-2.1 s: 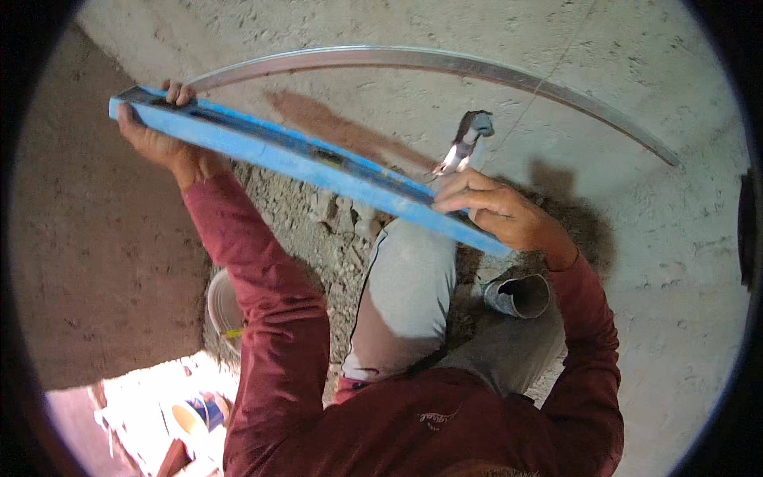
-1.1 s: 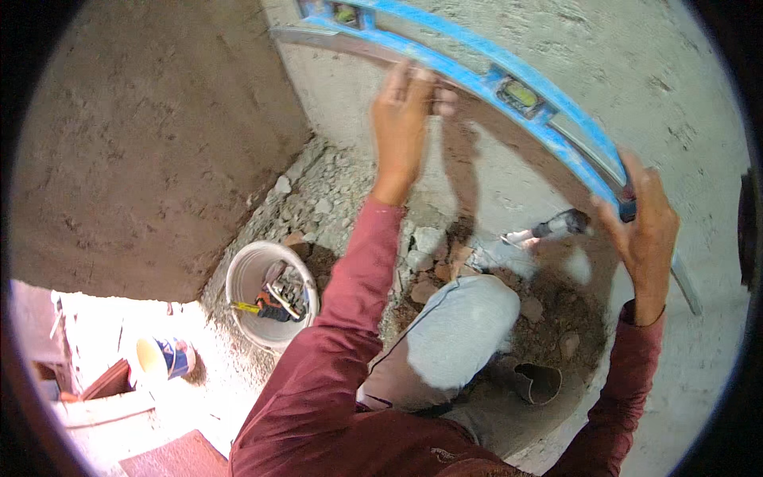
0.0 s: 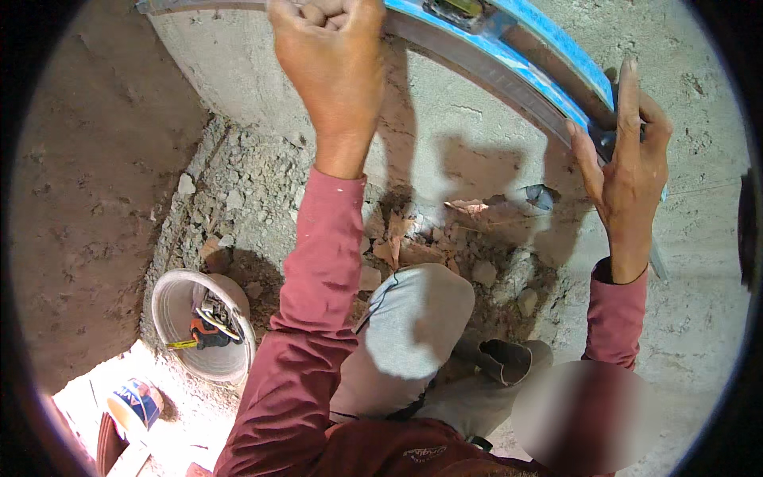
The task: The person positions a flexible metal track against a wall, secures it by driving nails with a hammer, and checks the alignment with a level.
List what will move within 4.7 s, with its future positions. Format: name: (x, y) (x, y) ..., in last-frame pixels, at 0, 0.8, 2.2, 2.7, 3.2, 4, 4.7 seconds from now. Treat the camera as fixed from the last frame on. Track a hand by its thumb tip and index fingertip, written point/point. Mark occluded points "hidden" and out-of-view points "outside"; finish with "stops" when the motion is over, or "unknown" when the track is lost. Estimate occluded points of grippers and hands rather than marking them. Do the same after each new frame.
blue spirit level: (465, 14) (472, 13) (367, 180) (302, 240) (316, 240) stops
left hand: outside outside (322, 178)/(309, 177) (295, 248)/(289, 245) (209, 284)/(210, 286) (182, 292)/(181, 289) (287, 258)/(290, 239)
right hand: (585, 120)/(617, 65) (579, 123)/(611, 79) (505, 237)/(517, 210) (570, 340)/(570, 335) (471, 378)/(468, 380) (459, 379)/(456, 379) (525, 376)/(522, 367)

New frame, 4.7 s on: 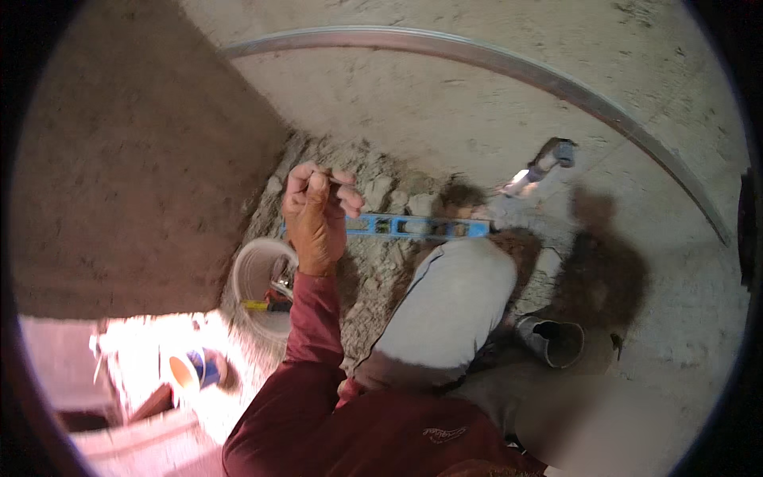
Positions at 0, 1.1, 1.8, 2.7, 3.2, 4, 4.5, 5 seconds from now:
claw hammer: hidden (647, 276) (535, 188) (541, 169) (547, 196) (517, 202) (515, 247) (530, 146)
small steel nail: (333, 178) hidden hidden hidden (520, 68) stops
left hand: (312, 181)/(316, 173) (504, 88)/(510, 79) (512, 91)/(514, 79) (509, 85)/(513, 80) (474, 71)/(484, 59) (469, 69)/(476, 56) stops
right hand: (588, 375)/(587, 367) (629, 310)/(615, 299) (559, 214)/(578, 190) (559, 200)/(580, 183) (563, 217)/(581, 193) (551, 210)/(570, 196) (551, 211)/(571, 199) (552, 186)/(574, 179)

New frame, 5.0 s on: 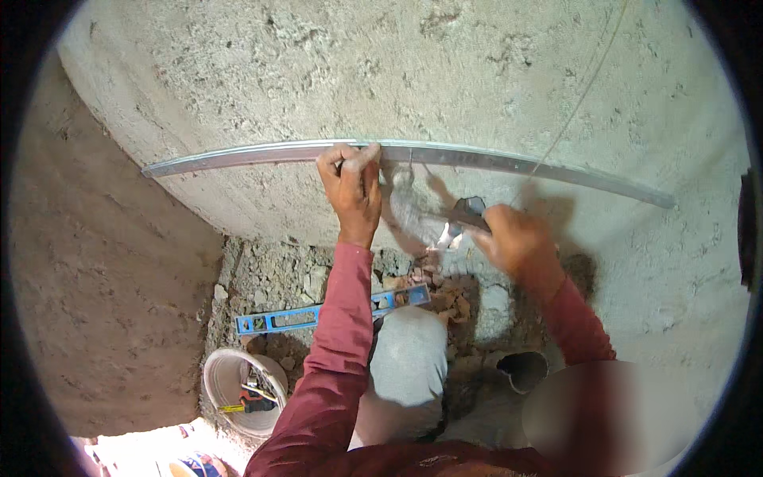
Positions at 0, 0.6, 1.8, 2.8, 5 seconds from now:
claw hammer: (444, 216) (453, 208) (633, 257) (611, 242) (514, 260)
left hand: (377, 157)/(375, 147) (376, 156)/(376, 146) (455, 149)/(469, 143) (463, 189)/(459, 182) (337, 141)/(350, 160)
right hand: (473, 246)/(492, 234) (479, 235)/(494, 221) (613, 253)/(603, 269) (592, 260)/(587, 272) (528, 280)/(545, 273)

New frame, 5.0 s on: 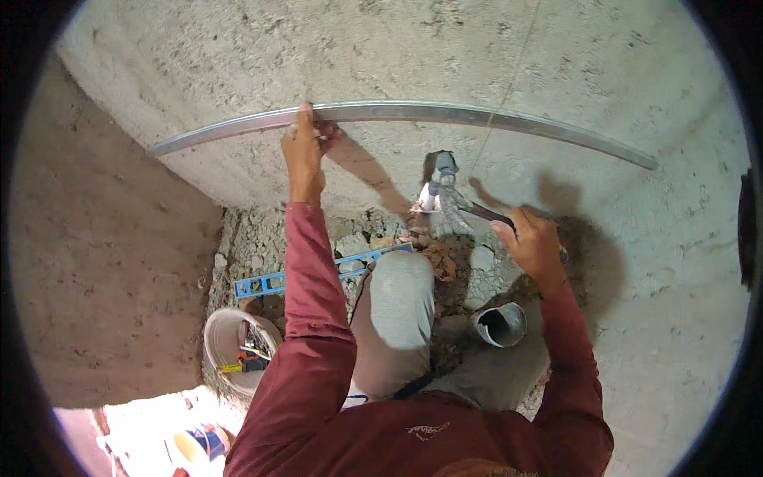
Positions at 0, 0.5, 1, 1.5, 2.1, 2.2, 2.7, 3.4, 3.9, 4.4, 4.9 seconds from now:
blue spirit level: (339, 267) (339, 267) (309, 274) (288, 258) (157, 310) (150, 307) (163, 331) (131, 375) (161, 383) (144, 391) (144, 391)
left hand: (303, 110)/(317, 126) (342, 318)/(345, 321) (292, 270)/(283, 291) (276, 259)/(268, 264) (129, 305)/(120, 298) (121, 306)/(113, 299) (135, 308)/(127, 304) (117, 351)/(100, 357) (127, 377)/(112, 393) unknown
right hand: (492, 229)/(510, 223) (580, 284)/(587, 288) (572, 310)/(576, 309) (565, 318)/(569, 316) (561, 317)/(565, 315) (559, 316)/(564, 314) (553, 374)/(559, 372) (527, 410)/(529, 415) (521, 395)/(529, 396) (549, 370)/(556, 368) (551, 363)/(551, 356)

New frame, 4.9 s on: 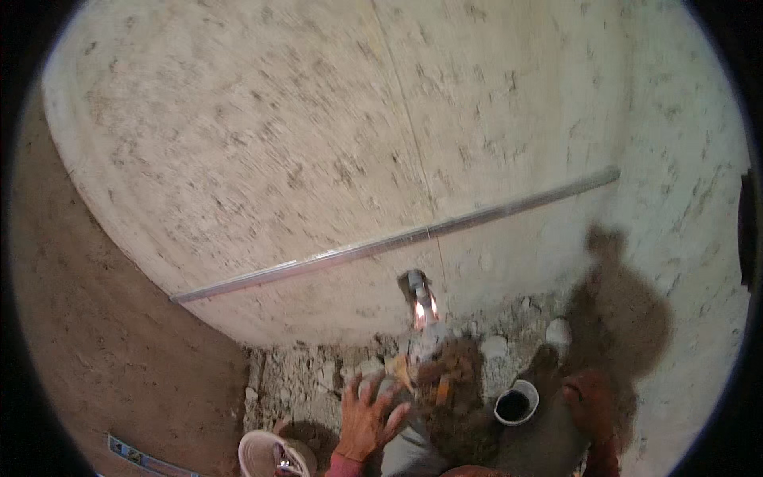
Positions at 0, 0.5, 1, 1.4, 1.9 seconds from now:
left hand: (391, 406)/(389, 387) (366, 421)/(378, 407) (377, 457)/(378, 443) outside unknown
right hand: (569, 389)/(569, 383) (607, 464)/(608, 453) outside outside/(588, 476) (603, 372)/(592, 360)

